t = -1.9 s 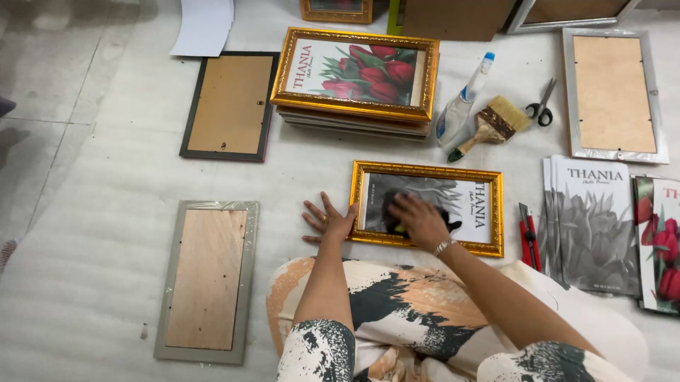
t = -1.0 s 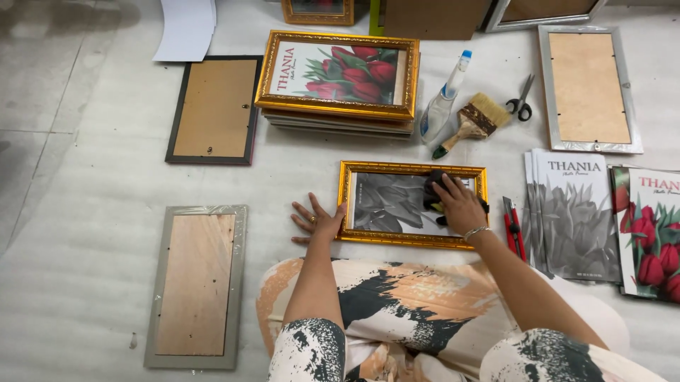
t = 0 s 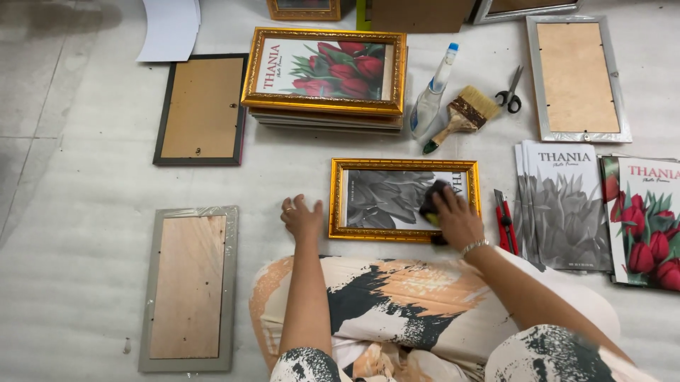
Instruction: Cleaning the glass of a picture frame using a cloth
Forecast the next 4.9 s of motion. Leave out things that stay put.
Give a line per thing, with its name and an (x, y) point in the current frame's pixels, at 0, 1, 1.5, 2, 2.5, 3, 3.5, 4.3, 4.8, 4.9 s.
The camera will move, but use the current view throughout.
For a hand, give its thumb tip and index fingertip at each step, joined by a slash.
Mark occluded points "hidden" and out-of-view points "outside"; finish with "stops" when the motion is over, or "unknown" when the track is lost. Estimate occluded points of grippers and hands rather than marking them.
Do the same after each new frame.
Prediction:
black cleaning cloth: (438, 205) (448, 209) (440, 194) (432, 192) (403, 192) (380, 190) (357, 196) (415, 198) (413, 203) (448, 210)
left hand: (320, 202)/(302, 198) (341, 204)/(324, 186) (339, 203)/(324, 185) (336, 198)/(324, 185) (330, 199)/(325, 185) stops
right hand: (440, 215)/(433, 195) (453, 215)/(453, 196) (440, 197)/(440, 176) (429, 197)/(421, 178) (402, 194)/(387, 180) (380, 191)/(364, 179) (362, 199)/(344, 183) (404, 193)/(422, 177) (409, 211)/(411, 189) (446, 214)/(450, 195)

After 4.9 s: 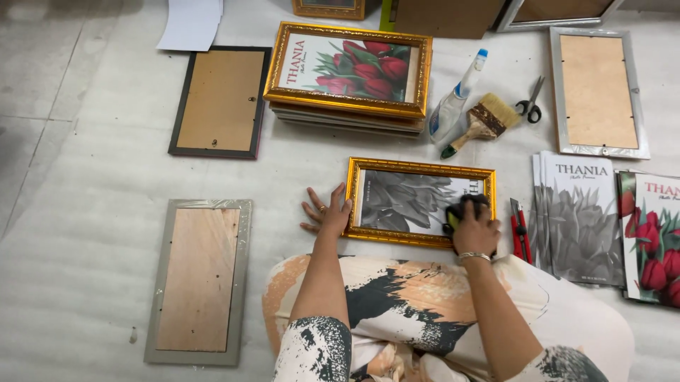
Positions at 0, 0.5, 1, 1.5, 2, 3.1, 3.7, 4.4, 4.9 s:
black cleaning cloth: (465, 218) (371, 210) (447, 216) (414, 224) (410, 225) (367, 216) (444, 220) (473, 217) (369, 209)
right hand: (464, 221)/(468, 202) (366, 224)/(362, 200) (449, 229)/(439, 211) (419, 236)/(410, 225) (408, 232)/(401, 220) (368, 229)/(359, 213) (439, 227)/(441, 210) (470, 226)/(470, 207) (366, 219)/(362, 198)

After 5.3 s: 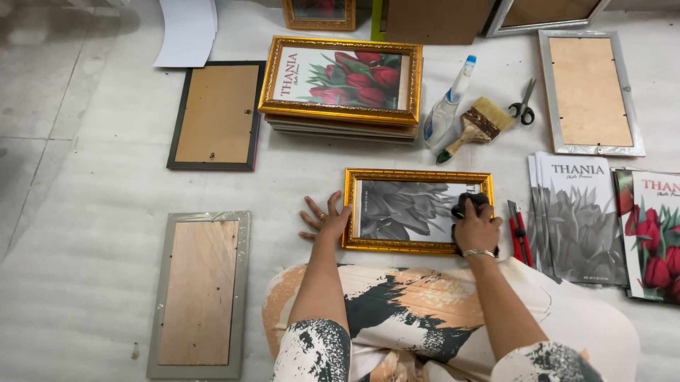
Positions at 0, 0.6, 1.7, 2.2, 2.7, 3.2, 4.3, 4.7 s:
black cleaning cloth: (470, 212) (383, 207) (425, 199) (402, 201) (455, 212) (371, 211) (381, 227) (455, 232)
right hand: (461, 220)/(467, 201) (386, 218)/(377, 197) (426, 208)/(418, 187) (396, 206)/(402, 184) (451, 222)/(448, 203) (373, 224)/(364, 209) (385, 232)/(373, 222) (460, 234)/(449, 225)

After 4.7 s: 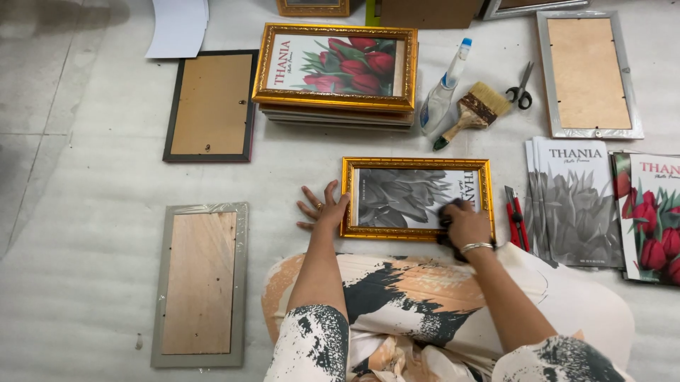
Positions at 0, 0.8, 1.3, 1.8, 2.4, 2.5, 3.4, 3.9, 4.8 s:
black cleaning cloth: (453, 220) (472, 228) (370, 218) (436, 214) (454, 206) (464, 206) (463, 195) (361, 191) (373, 190)
right hand: (458, 221)/(447, 213) (480, 229)/(466, 222) (378, 227)/(365, 216) (435, 221)/(433, 206) (452, 216)/(448, 196) (462, 214)/(461, 195) (460, 202)/(462, 182) (362, 197)/(357, 176) (374, 194)/(373, 176)

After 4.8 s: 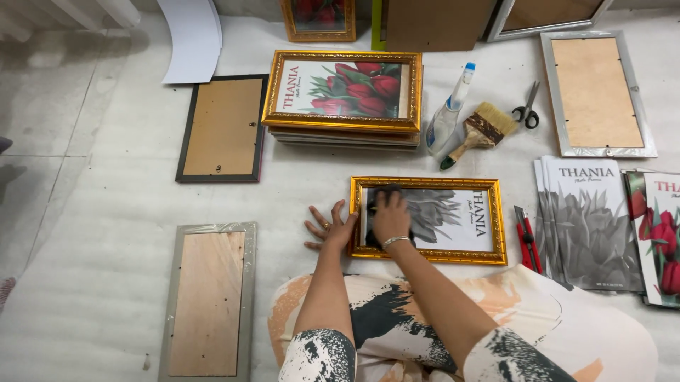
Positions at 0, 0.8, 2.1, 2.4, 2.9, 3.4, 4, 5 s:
black cleaning cloth: (381, 207) (413, 211) (457, 231) (441, 237) (431, 240) (401, 238) (486, 244) (428, 216)
right hand: (383, 212)/(382, 193) (409, 222)/(408, 199) (466, 239)/(452, 232) (446, 240)/(431, 236) (440, 242)/(423, 240) (405, 242)/(391, 239) (490, 244)/(476, 239) (421, 226)/(426, 201)

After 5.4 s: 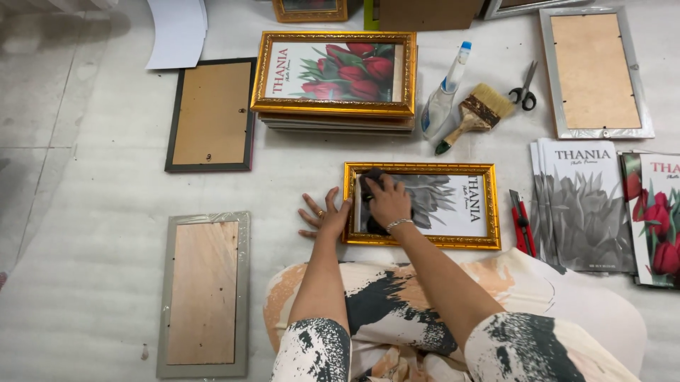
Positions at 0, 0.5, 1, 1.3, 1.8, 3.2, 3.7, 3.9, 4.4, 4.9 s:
black cleaning cloth: (375, 193) (447, 195) (383, 210) (427, 217) (344, 240) (459, 225) (367, 231) (434, 227) (368, 227) (464, 218)
left hand: (348, 197)/(333, 188) (348, 199)/(333, 189) (395, 204)/(382, 191) (443, 223)/(445, 205) (363, 232)/(372, 228) (472, 230)/(482, 224) (383, 228)/(395, 223) (451, 233)/(461, 225) (378, 228)/(387, 220) (484, 229)/(492, 215)
right hand: (375, 200)/(368, 180) (443, 197)/(452, 180) (430, 223)/(425, 193) (490, 228)/(497, 215) (489, 226)/(499, 203) (500, 221)/(499, 197) stops

